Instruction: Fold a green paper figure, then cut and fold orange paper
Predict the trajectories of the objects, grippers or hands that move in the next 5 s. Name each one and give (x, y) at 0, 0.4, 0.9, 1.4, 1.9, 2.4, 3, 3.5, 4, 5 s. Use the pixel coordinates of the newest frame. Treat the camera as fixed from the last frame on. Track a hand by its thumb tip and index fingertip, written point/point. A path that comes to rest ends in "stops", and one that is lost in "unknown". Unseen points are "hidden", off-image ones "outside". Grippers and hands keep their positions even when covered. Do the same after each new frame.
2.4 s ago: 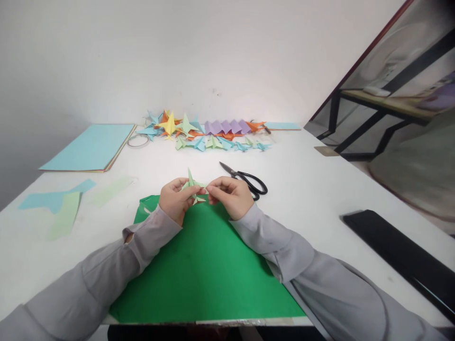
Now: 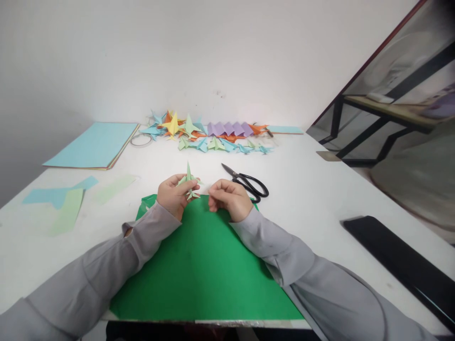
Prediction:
light green origami figure: (190, 182) (191, 182) (192, 182) (199, 190) (208, 185) stops
left hand: (203, 180)/(195, 179) (201, 180)/(195, 179) (201, 181)/(196, 180) (210, 188)/(205, 188) (214, 196)/(205, 180) (207, 196)/(212, 192) (210, 195)/(210, 198) (216, 200)/(208, 200) (217, 199)/(209, 199) (203, 189)/(201, 190)
right hand: (206, 191)/(213, 194) (219, 180)/(226, 196) (192, 197)/(205, 207) (196, 197)/(198, 195) (211, 188)/(212, 192) (213, 184)/(214, 192) (211, 184)/(213, 188) (211, 185)/(221, 183) (210, 186)/(211, 185) (212, 184)/(214, 184)

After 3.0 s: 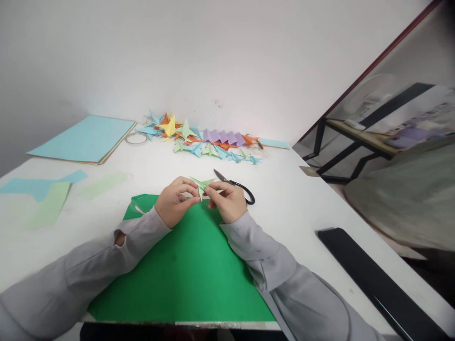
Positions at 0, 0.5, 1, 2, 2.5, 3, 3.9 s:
light green origami figure: (201, 186) (200, 188) (201, 189) (201, 187) (200, 195) (199, 196) (196, 203)
left hand: (201, 198)/(200, 201) (206, 203)/(199, 202) (207, 202)/(200, 202) (195, 191)/(193, 192) (202, 198)/(200, 193) (202, 199)/(198, 193) (193, 180)/(192, 183)
right hand: (203, 187)/(204, 192) (202, 188)/(212, 188) (201, 189)/(202, 188) (204, 188)/(205, 187) (198, 197)/(201, 193) (196, 198)/(200, 195) (198, 206)/(201, 199)

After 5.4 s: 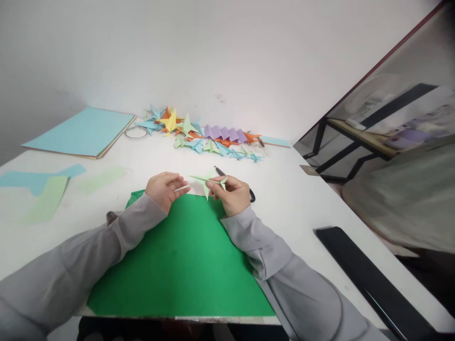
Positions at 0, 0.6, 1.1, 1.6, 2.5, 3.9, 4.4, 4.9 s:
light green origami figure: (205, 184) (202, 184) (204, 184) (203, 185) (198, 194) (262, 155) (257, 153) (254, 151)
left hand: (180, 176)/(179, 178) (207, 200)/(209, 203) (207, 201)/(203, 198) (205, 204)/(206, 202) (193, 179)/(193, 184) (180, 169)/(182, 169) stops
right hand: (205, 183)/(208, 181) (202, 185)/(205, 185) (203, 183)/(206, 183) (202, 186)/(205, 184) (201, 194)/(205, 191) (263, 161)/(263, 163) unknown

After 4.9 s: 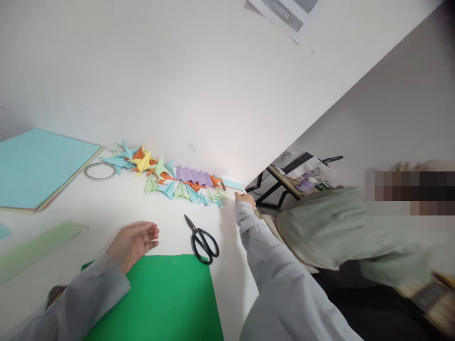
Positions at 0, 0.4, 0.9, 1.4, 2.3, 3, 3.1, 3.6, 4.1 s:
stack of colored paper with blue top sheet: (34, 168) (34, 168) (34, 168) (34, 168) (34, 168) (26, 162) (24, 163) (25, 164) (18, 163)
left hand: (153, 226)/(155, 226) (151, 224)/(152, 224) (147, 230)/(127, 240) (121, 206)/(103, 210) (40, 205)/(44, 188) (30, 187)/(36, 184) (26, 190)/(30, 184) (23, 185)/(38, 190) (27, 195)/(36, 187)
right hand: (236, 194)/(238, 192) (226, 235)/(230, 226) (225, 235)/(230, 227) (226, 235)/(228, 228) (230, 223)/(230, 223) (41, 183)/(36, 186) (38, 184)/(38, 187) (50, 192)/(47, 189) (50, 185)/(46, 189)

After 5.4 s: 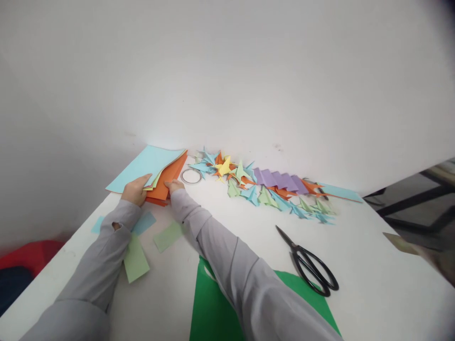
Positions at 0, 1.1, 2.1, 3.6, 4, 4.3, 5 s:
orange paper sheet: (168, 176) (276, 330) (308, 319) (286, 283) (280, 279) (270, 262) (269, 282)
left hand: (143, 189)/(154, 176) (208, 254)/(216, 222) (234, 291)/(236, 276) (252, 292)/(247, 292) (253, 284)/(250, 285) (235, 268)/(237, 258) (233, 270)/(234, 269)
right hand: (163, 180)/(162, 180) (326, 337)/outside (306, 293)/(295, 269) unknown

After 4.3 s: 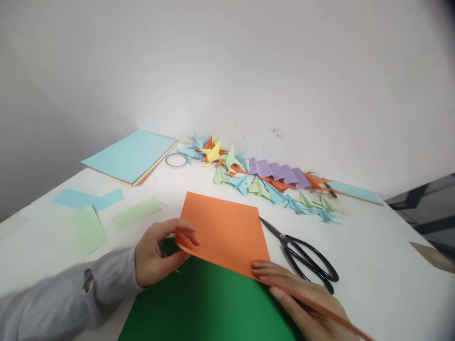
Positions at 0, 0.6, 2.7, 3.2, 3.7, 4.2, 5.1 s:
orange paper sheet: (226, 242) (225, 271) (227, 257) (238, 250) (228, 250) (228, 264) (230, 261)
left hand: (191, 250)/(197, 239) (194, 255)/(199, 257) unknown
right hand: (273, 290)/(257, 277) (273, 297)/(250, 277) (277, 302)/(267, 293) (278, 296)/(266, 267) (272, 274)/(266, 262) (276, 276)/(267, 264) (281, 272)/(277, 260)

